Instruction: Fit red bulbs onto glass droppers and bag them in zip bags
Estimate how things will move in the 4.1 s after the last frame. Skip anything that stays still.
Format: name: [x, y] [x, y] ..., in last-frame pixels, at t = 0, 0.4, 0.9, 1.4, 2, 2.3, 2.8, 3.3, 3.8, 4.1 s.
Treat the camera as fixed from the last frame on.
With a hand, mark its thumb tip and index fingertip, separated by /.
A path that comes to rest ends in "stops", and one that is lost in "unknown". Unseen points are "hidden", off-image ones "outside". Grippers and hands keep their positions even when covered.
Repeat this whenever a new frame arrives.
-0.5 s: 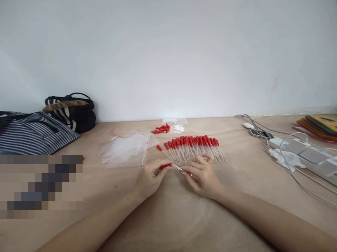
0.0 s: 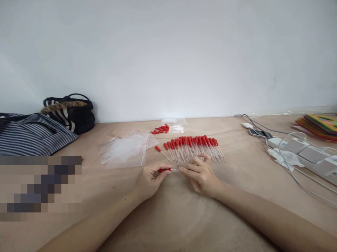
red rubber bulb: [165, 170] [166, 171] [164, 170] [167, 171] [169, 170] [192, 146] [194, 153] [197, 160] [206, 165] [202, 169]
clear glass dropper tube: [177, 170] [179, 171] [177, 171] [178, 170] [180, 170] [197, 156] [189, 158] [186, 159] [190, 165] [187, 170]
clear zip bag: hidden hidden hidden hidden hidden [126, 152] [127, 161] [161, 178] [157, 178] [157, 176]
left hand: [169, 171]/[172, 168] [171, 173]/[173, 170] [171, 173]/[172, 165] [170, 172]/[173, 171] [169, 171]/[167, 161] [148, 161]/[142, 152] [143, 161]/[141, 166] [171, 188]/[167, 183] [176, 190]/[174, 164] [175, 190]/[174, 165]
right hand: [188, 173]/[179, 172] [189, 171]/[180, 172] [183, 173]/[177, 172] [182, 171]/[178, 172] [182, 169]/[176, 167] [198, 159]/[189, 152] [194, 156]/[192, 157] [193, 161]/[191, 161] [197, 167]/[196, 168] [194, 172]/[194, 173]

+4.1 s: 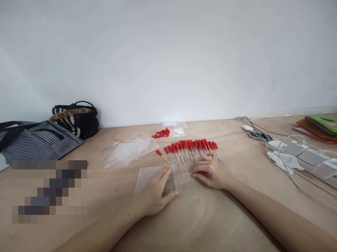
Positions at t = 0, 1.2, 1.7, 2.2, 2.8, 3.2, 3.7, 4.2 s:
red rubber bulb: [202, 172] [181, 181] [172, 184] [168, 185] [172, 189] stops
clear glass dropper tube: [187, 174] [170, 186] [165, 189] hidden hidden hidden hidden hidden
glass dropper with red bulb: hidden hidden hidden hidden hidden hidden [199, 146] [193, 169]
left hand: [176, 193]/[175, 168] [176, 192]/[174, 171] [177, 192]/[176, 173] [173, 195]/[175, 176] [165, 198]/[169, 177] [172, 198]/[178, 183] [172, 198]/[178, 182] [169, 192]/[174, 177]
right hand: [194, 175]/[194, 176] [180, 182]/[179, 179] [177, 183]/[177, 184] [174, 186]/[175, 185] [196, 149]/[198, 152] [195, 146]/[198, 148] [196, 148]/[198, 147] [194, 165]/[196, 165]

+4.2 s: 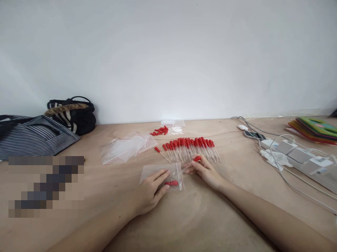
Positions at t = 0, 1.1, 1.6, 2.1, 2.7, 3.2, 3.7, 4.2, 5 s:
clear zip bag: [161, 176] [158, 178] [157, 177] [154, 176] [157, 177] stops
glass dropper with red bulb: [191, 165] [166, 181] [165, 180] [163, 177] [163, 177] [163, 177] [163, 177] [163, 177] hidden
glass dropper with red bulb: hidden hidden hidden hidden [182, 142] [191, 142] [189, 165] [179, 180] [165, 179]
left hand: [167, 187]/[172, 173] [167, 188]/[172, 175] [168, 188]/[172, 175] [166, 187]/[172, 173] [160, 184]/[167, 173] [161, 185]/[167, 174] stops
right hand: [192, 161]/[193, 162] [175, 181]/[177, 180] [174, 184]/[172, 178] [179, 174]/[177, 172] [182, 142]/[185, 140] [190, 141]/[189, 138] [194, 159]/[195, 156] [187, 182]/[185, 179] [174, 180]/[175, 181]

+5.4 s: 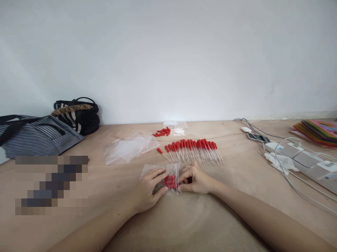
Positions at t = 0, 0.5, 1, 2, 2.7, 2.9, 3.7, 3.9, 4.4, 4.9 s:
glass dropper with red bulb: hidden hidden hidden hidden hidden [180, 145] [192, 169] [187, 176] [174, 179] [169, 180]
left hand: [166, 187]/[170, 174] [166, 188]/[170, 171] [168, 194]/[170, 189] [168, 197]/[178, 193] [166, 198]/[177, 195] [166, 199]/[177, 196] [167, 200]/[178, 193] [169, 204]/[181, 195] [172, 218]/[185, 198] [171, 220]/[186, 197]
right hand: [177, 191]/[177, 188] [175, 184]/[174, 181] [174, 185]/[177, 186] [182, 172]/[183, 173] [176, 149]/[179, 146] [177, 146]/[179, 144] [197, 166]/[196, 164] [195, 173]/[194, 172] [184, 178]/[181, 178] [180, 179]/[181, 180]

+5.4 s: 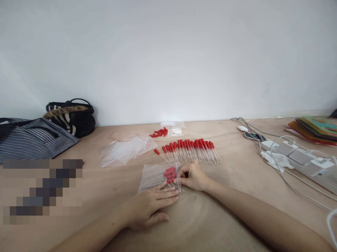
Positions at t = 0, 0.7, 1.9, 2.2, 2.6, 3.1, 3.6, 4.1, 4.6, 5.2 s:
glass dropper with red bulb: hidden hidden [189, 143] [195, 149] [195, 165] [184, 175] [171, 183] [166, 184] hidden hidden
left hand: [168, 222]/[182, 199] [169, 222]/[183, 199] [169, 212]/[180, 200] [169, 212]/[180, 201] [168, 211]/[181, 201] [169, 212]/[181, 200] [169, 212]/[183, 201] [168, 212]/[182, 202] [166, 206]/[178, 198] [164, 192]/[164, 186]
right hand: [174, 181]/[181, 182] [177, 179]/[174, 171] [186, 142]/[190, 145] [194, 148]/[196, 146] [197, 162]/[201, 155] [190, 172]/[189, 170] [182, 180]/[180, 182] [174, 183]/[174, 174] [172, 183]/[171, 183] [176, 176]/[173, 175]

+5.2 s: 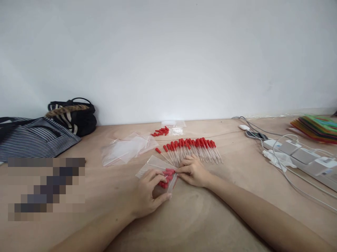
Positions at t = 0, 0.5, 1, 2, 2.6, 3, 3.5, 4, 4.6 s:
clear zip bag: [156, 174] [157, 171] [156, 168] [157, 166] stops
left hand: [166, 190]/[166, 184] [162, 189]/[156, 187] [154, 185]/[155, 184] [154, 181]/[156, 180] [157, 179]/[160, 179] [156, 179]/[159, 179] [153, 176]/[158, 178] stops
right hand: [178, 175]/[174, 174] [168, 177]/[171, 176] [171, 180]/[170, 173] [172, 172]/[175, 175] [166, 172]/[170, 176] [163, 173]/[165, 176] [162, 172]/[164, 175] [159, 172]/[160, 175] [173, 166]/[171, 167]

